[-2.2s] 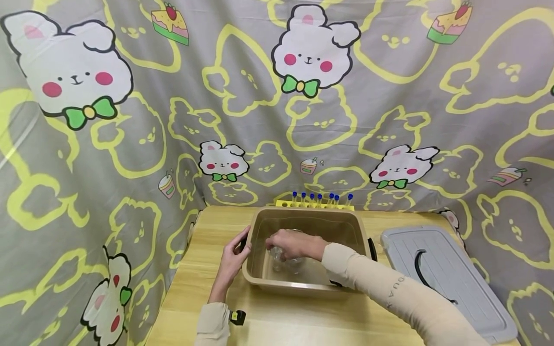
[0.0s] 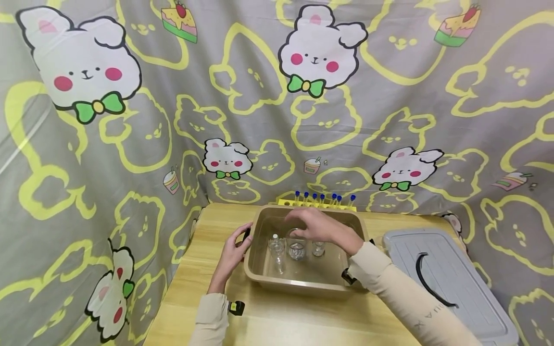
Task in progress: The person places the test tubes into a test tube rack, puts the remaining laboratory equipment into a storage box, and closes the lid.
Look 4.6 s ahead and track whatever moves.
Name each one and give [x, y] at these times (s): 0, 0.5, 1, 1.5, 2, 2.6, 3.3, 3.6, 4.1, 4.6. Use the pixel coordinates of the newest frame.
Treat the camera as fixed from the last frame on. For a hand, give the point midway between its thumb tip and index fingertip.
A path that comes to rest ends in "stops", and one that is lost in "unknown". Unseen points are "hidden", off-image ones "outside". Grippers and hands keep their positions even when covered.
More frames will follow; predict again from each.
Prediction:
right hand: [288, 229] [309, 220] [339, 213] [373, 217] [379, 227] [380, 236] [380, 241] [381, 241] [383, 241] [389, 234]

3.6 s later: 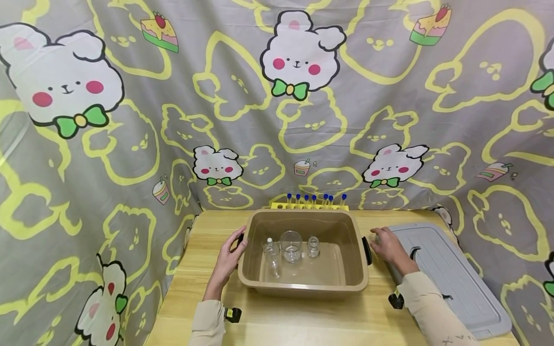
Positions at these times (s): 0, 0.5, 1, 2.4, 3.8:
small clear glass beaker: [377, 239] [379, 239] [382, 234] [376, 206] [332, 227]
right hand: [373, 239] [376, 238] [380, 231] [371, 204] [324, 228]

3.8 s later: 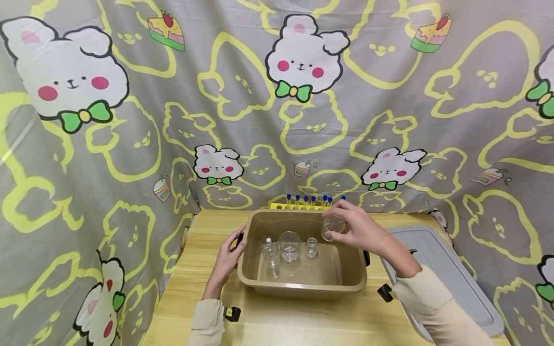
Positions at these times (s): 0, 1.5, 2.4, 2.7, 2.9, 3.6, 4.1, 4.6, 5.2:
small clear glass beaker: [333, 227] [306, 245] [297, 257] [293, 262] [292, 263] [295, 270] [296, 273] stops
right hand: [325, 228] [303, 252] [299, 265] [297, 269] [296, 271] [295, 271] [294, 272] [294, 270] [294, 263]

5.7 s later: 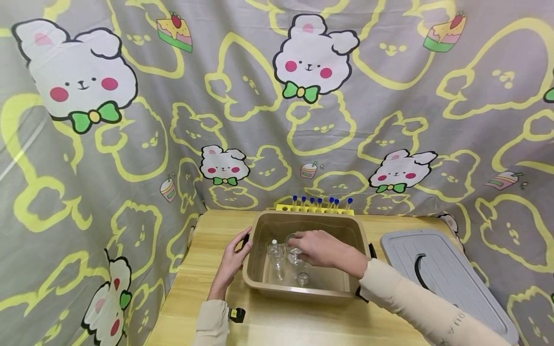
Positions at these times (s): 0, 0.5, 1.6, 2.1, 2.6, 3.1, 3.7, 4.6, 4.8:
right hand: [295, 254] [316, 229] [393, 232] [410, 249] [417, 265] [426, 276] [426, 280] stops

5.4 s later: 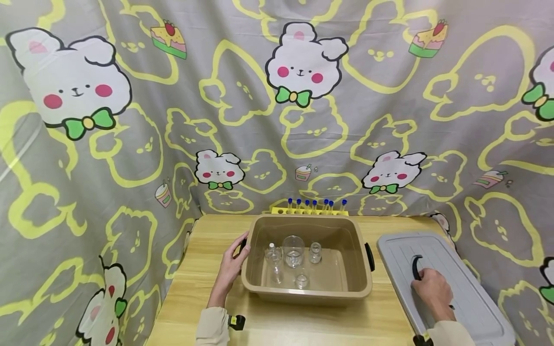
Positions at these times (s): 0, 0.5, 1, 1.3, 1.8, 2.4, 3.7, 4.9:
gray box lid with black handle: [442, 286] [446, 278] [446, 267] [447, 264] [449, 251] [442, 239] [387, 232] [327, 244]
right hand: [422, 284] [424, 274] [422, 268] [422, 264] [425, 255] [422, 248] [381, 245] [329, 258]

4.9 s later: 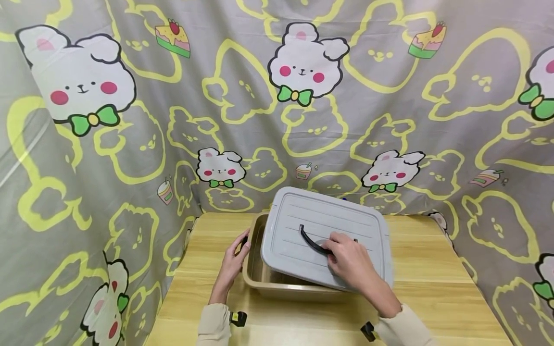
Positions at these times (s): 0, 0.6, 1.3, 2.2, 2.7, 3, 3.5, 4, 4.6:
gray box lid with black handle: [327, 240] [312, 249] [308, 252] stops
right hand: [329, 255] [314, 261] [308, 262] [305, 264] [339, 233] [364, 234] [367, 247] stops

